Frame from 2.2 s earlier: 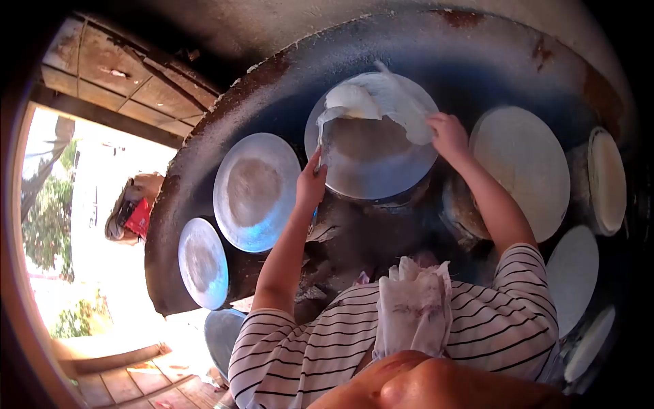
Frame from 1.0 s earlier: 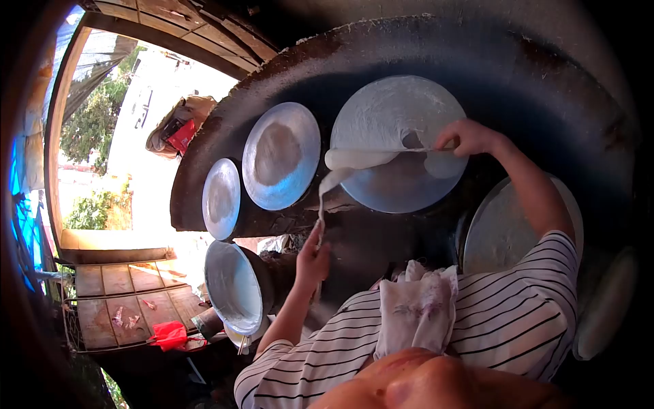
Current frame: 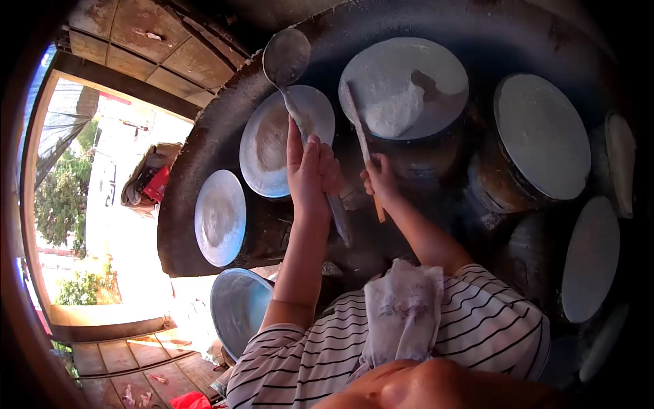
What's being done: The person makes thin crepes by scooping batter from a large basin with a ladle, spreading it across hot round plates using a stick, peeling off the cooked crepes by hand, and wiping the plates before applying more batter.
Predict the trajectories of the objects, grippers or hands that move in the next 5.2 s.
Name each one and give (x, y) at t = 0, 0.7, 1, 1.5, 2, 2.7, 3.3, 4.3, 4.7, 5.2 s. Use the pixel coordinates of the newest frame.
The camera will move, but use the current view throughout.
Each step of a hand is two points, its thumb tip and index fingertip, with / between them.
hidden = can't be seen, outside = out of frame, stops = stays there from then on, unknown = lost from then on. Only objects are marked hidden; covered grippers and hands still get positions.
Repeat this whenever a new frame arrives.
metal ladle: (299, 121) (330, 109) (408, 81) (393, 72) (402, 106) (293, 134) (273, 124) (224, 169) (227, 180) (230, 189)
long flat spreading stick: (363, 145) (428, 153) (453, 104) (458, 106) (410, 114) (344, 153) (321, 120) (293, 111) (266, 131) (270, 139)
left hand: (312, 138)/(294, 113) (343, 134)/(327, 105) (414, 101)/(405, 77) (394, 64)/(391, 68) (405, 98)/(399, 106) (293, 130)/(289, 138) (279, 131)/(274, 118) (223, 174)/(222, 165) (225, 185)/(223, 176) (237, 188)/(228, 188)
right hand: (367, 162)/(369, 157) (446, 188)/(443, 180) (464, 124)/(461, 112) (475, 132)/(473, 124) (435, 139)/(437, 125) (347, 181)/(350, 164) (337, 155)/(332, 143) (322, 132)/(315, 127) (299, 126)/(289, 128) (306, 122)/(297, 125)

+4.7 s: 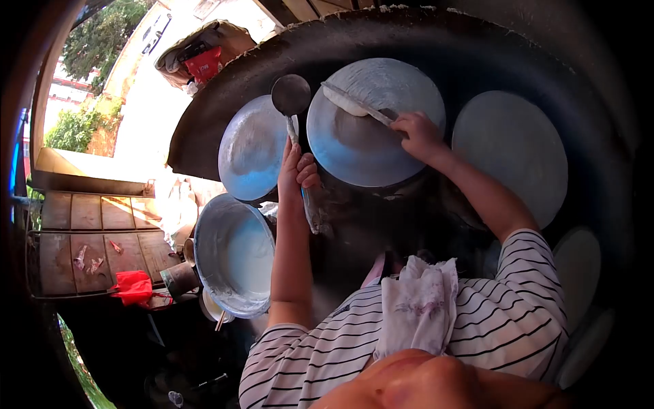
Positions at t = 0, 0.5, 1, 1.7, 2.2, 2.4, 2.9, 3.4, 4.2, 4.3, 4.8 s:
metal ladle: (295, 140) (296, 160) (299, 166) (309, 130) (153, 310) (129, 297) (118, 310) (109, 277) (337, 135) (372, 126) (338, 125)
long flat spreading stick: (368, 108) (366, 120) (371, 94) (390, 135) (318, 180) (344, 207) (378, 205) (374, 200) (451, 160) (420, 149) (427, 133)
left hand: (291, 146)/(291, 131) (306, 167)/(292, 153) (317, 174)/(293, 161) (303, 157)/(306, 130) (176, 363)/(156, 352) (168, 361)/(151, 353) (169, 361)/(150, 351) (161, 338)/(136, 308) (343, 158)/(335, 123) (375, 140)/(369, 111) (337, 116)/(331, 125)
right hand: (408, 131)/(395, 124) (416, 130)/(405, 126) (416, 110)/(401, 104) (447, 148)/(431, 139) (322, 200)/(326, 194) (344, 233)/(350, 224) (378, 230)/(383, 220) (412, 220)/(412, 207) (453, 199)/(458, 184) (429, 187)/(431, 171) (447, 173)/(446, 160)

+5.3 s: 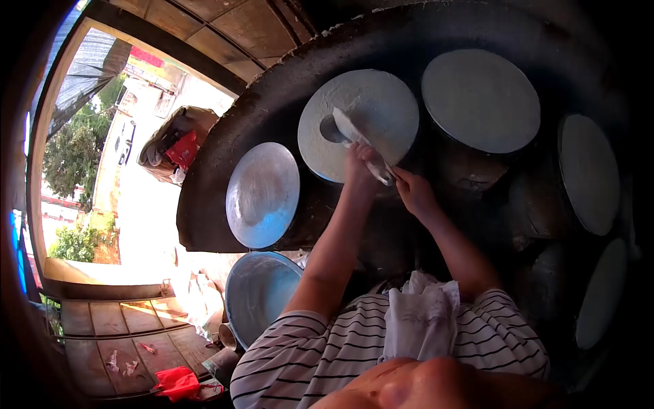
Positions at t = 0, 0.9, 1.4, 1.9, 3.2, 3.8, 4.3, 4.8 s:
metal ladle: (354, 146) (269, 300) (289, 304) (277, 311) (221, 354) (185, 363) outside hidden
long flat spreading stick: (370, 149) (296, 297) (301, 306) (295, 317) (270, 342) (226, 354) outside outside
left hand: (354, 139)/(355, 145) (269, 300)/(269, 299) (292, 306)/(289, 299) (277, 310)/(277, 320) (220, 352)/(222, 362) (185, 359)/(186, 371) outside unknown
right hand: (397, 180)/(394, 166) (313, 305)/(315, 301) (316, 321)/(315, 311) (315, 333)/(312, 322) (292, 360)/(288, 350) (259, 377)/(256, 369) outside outside

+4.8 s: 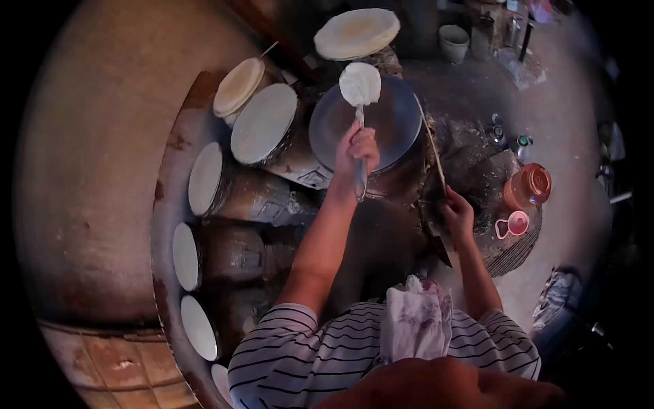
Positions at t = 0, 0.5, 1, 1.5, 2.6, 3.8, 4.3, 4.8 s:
metal ladle: (360, 123) (372, 115) (346, 103) (294, 99) (262, 64) (294, 163) (291, 171) (221, 172)
long flat spreading stick: (435, 158) (408, 139) (378, 117) (378, 114) (358, 104) (360, 111) (380, 150) (320, 173)
left hand: (357, 121)/(353, 138) (376, 122)/(373, 106) (351, 110)/(352, 96) (294, 101)/(296, 102) (260, 93)/(275, 78) (297, 168)/(290, 161) (291, 183)/(290, 169) (221, 182)/(222, 164)
right hand: (443, 204)/(445, 186) (399, 183)/(405, 169) (379, 149)/(381, 138) (376, 151)/(377, 141) (387, 120)/(379, 115) (396, 123)/(384, 119) (427, 174)/(417, 169) (315, 203)/(324, 195)

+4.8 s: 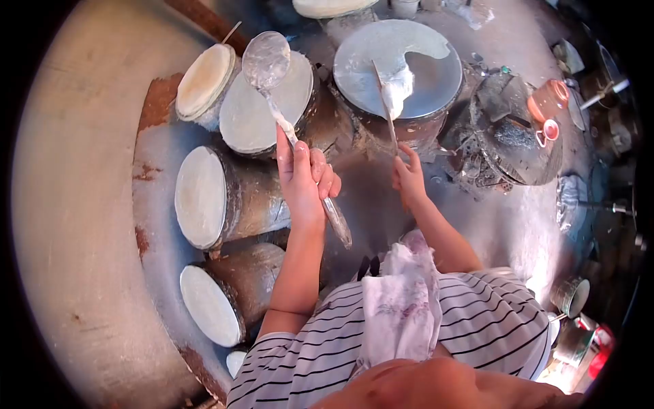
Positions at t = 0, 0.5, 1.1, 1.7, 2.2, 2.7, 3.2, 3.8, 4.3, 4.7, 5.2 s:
metal ladle: (289, 131) (293, 137) (374, 80) (421, 43) (420, 28) (412, 49) (441, 87) (380, 161) outside outside outside
long flat spreading stick: (389, 121) (410, 125) (456, 110) (442, 44) (471, 64) (455, 53) (436, 91) (421, 102) (270, 366) outside outside
left hand: (301, 144)/(282, 122) (310, 155)/(289, 132) (394, 92)/(366, 78) (439, 55)/(414, 45) (431, 35)/(415, 24) (413, 44)/(412, 41) (438, 78)/(442, 89) (386, 194)/(388, 165) outside outside outside
right hand: (396, 158)/(399, 147) (425, 165)/(422, 159) (484, 136)/(475, 131) (466, 62)/(458, 58) (495, 102)/(490, 91) (484, 81)/(479, 74) (460, 118)/(455, 108) (469, 104)/(452, 95) (295, 334)/(281, 341) outside (304, 399)/(299, 401)

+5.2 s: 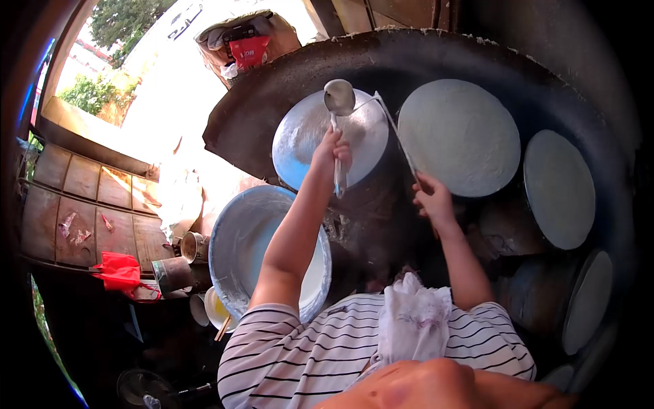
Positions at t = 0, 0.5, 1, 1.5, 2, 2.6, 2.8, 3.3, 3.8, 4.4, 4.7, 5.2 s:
metal ladle: (336, 131) (347, 127) (314, 124) (278, 135) (255, 152) (260, 149) (266, 152) (253, 156) (250, 151) (257, 151) (266, 155) (201, 216)
long flat spreading stick: (404, 151) (384, 142) (374, 141) (336, 113) (319, 119) (318, 119) (314, 131) (320, 127) (311, 112) (338, 112) (333, 142) (283, 193)
left hand: (335, 129)/(343, 128) (354, 132)/(348, 116) (321, 131)/(315, 116) (276, 131)/(272, 147) (255, 158)/(255, 154) (261, 155)/(258, 143) (269, 159)/(264, 149) (260, 160)/(252, 152) (255, 156)/(247, 146) (259, 158)/(258, 146) (267, 162)/(262, 148) (210, 224)/(195, 203)
right hand: (417, 194)/(417, 174) (392, 181)/(391, 163) (377, 178)/(375, 166) (338, 146)/(339, 140) (331, 147)/(328, 143) (344, 136)/(335, 133) (354, 138)/(344, 137) (366, 123)/(354, 123) (347, 110)/(334, 108) (380, 121)/(367, 116) (378, 148)/(370, 146) (287, 206)/(291, 202)

